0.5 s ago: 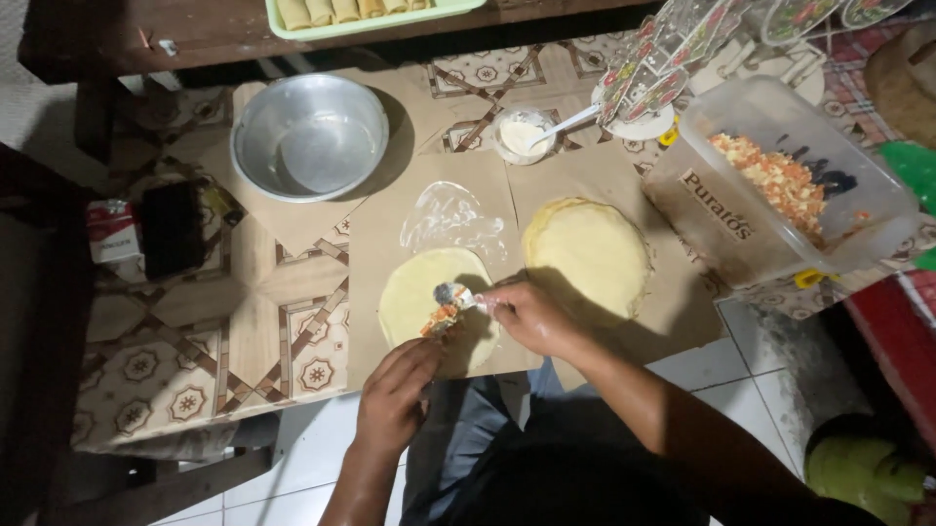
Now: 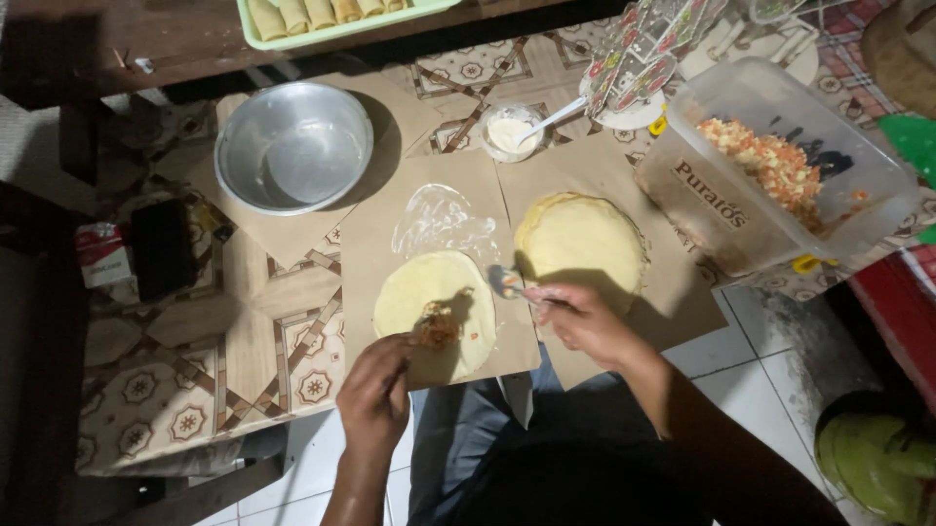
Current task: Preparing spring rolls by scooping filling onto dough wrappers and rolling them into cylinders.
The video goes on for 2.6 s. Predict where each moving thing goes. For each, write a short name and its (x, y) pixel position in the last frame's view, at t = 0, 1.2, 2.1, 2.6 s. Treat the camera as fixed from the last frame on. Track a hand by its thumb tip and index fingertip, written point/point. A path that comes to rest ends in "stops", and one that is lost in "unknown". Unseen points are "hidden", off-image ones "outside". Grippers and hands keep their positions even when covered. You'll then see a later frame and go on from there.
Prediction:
metal spoon: (415, 336) (603, 168) (732, 113) (459, 152)
metal spoon: (522, 291) (765, 172) (717, 197) (696, 209)
left hand: (400, 362)/(411, 354) (572, 156)/(579, 168) (736, 96)/(725, 113) (428, 163)/(438, 153)
right hand: (542, 313)/(527, 299) (775, 209)/(772, 196) (823, 171)/(805, 171) (716, 235)/(705, 220)

